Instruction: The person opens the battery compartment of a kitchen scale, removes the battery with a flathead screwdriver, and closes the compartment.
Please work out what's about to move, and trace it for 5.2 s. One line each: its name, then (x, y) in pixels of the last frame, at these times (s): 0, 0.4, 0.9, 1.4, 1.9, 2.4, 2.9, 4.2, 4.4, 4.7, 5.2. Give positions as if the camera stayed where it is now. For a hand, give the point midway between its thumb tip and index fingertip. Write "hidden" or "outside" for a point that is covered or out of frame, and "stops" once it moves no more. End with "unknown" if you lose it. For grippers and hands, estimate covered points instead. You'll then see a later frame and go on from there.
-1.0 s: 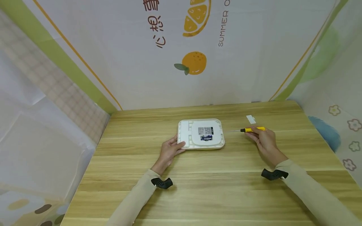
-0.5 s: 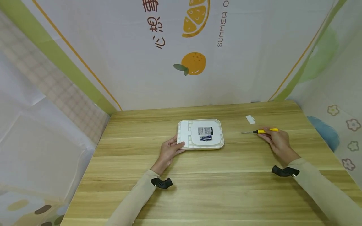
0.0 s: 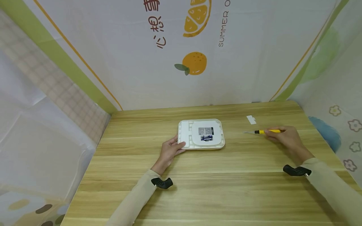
yellow-handled flathead screwdriver: (262, 132) (260, 134) (260, 135) (259, 138) (255, 140) stops
small dark blue battery: (206, 136) (206, 136) (206, 136) (206, 136) (206, 136) (206, 136) (206, 136) (206, 137) (208, 134) (217, 127) (231, 124)
right hand: (262, 131) (263, 134) (263, 134) (264, 133) (254, 122) (220, 127) (210, 135) (209, 137) (210, 134) (219, 127) (233, 124)

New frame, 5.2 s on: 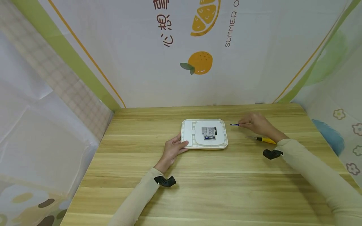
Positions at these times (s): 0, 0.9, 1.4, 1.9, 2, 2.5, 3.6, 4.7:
small dark blue battery: (210, 137) (210, 137) (210, 137) (210, 137) (210, 137) (208, 137) (208, 133) (233, 132)
right hand: (237, 125) (235, 131) (234, 130) (217, 127) (213, 130) (206, 139) (207, 134) (231, 134)

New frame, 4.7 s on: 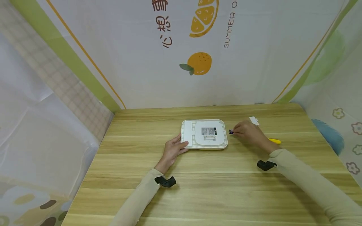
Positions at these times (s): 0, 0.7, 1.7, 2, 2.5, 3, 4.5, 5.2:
white plastic battery cover: (254, 121) (254, 121) (254, 121) (253, 121) (253, 121) (257, 116) (223, 130) (207, 137)
right hand: (231, 135) (231, 136) (253, 115) (253, 119) (255, 120) (258, 114) (219, 128) (207, 140)

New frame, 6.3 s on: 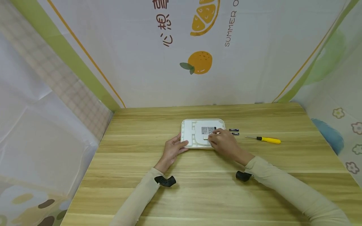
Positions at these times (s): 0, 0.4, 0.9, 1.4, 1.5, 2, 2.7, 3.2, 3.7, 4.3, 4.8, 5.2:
yellow and white kitchen scale: (203, 134) (203, 133) (203, 134) (203, 133) (203, 133) (204, 133) (204, 133) (203, 133) (204, 129) (205, 124) stops
left hand: (182, 138) (182, 137) (182, 137) (182, 138) (182, 138) (182, 138) (182, 138) (183, 138) (182, 135) (182, 130) stops
right hand: (206, 140) (208, 141) (208, 141) (208, 140) (209, 140) (226, 131) (220, 140) (220, 141) (220, 136) (223, 131) (223, 129) (223, 127)

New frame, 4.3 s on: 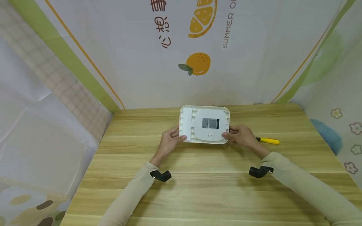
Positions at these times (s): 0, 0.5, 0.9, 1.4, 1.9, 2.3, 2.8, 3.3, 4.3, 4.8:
yellow and white kitchen scale: (204, 125) (204, 123) (203, 123) (203, 132) (203, 135) (205, 139) (205, 139) (205, 141) (205, 145) (205, 146)
left hand: (181, 131) (180, 129) (179, 131) (176, 134) (178, 135) (180, 138) (181, 138) (181, 139) (182, 141) (182, 143)

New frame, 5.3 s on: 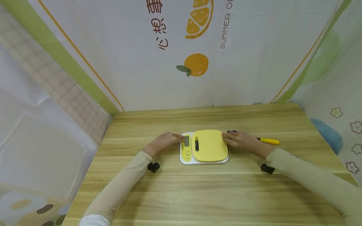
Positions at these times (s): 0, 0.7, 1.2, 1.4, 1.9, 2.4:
left hand: (180, 143) (182, 138) (182, 139) (181, 141) (178, 146) (180, 154)
right hand: (223, 138) (221, 161) (222, 162) (222, 160) (222, 151) (220, 137)

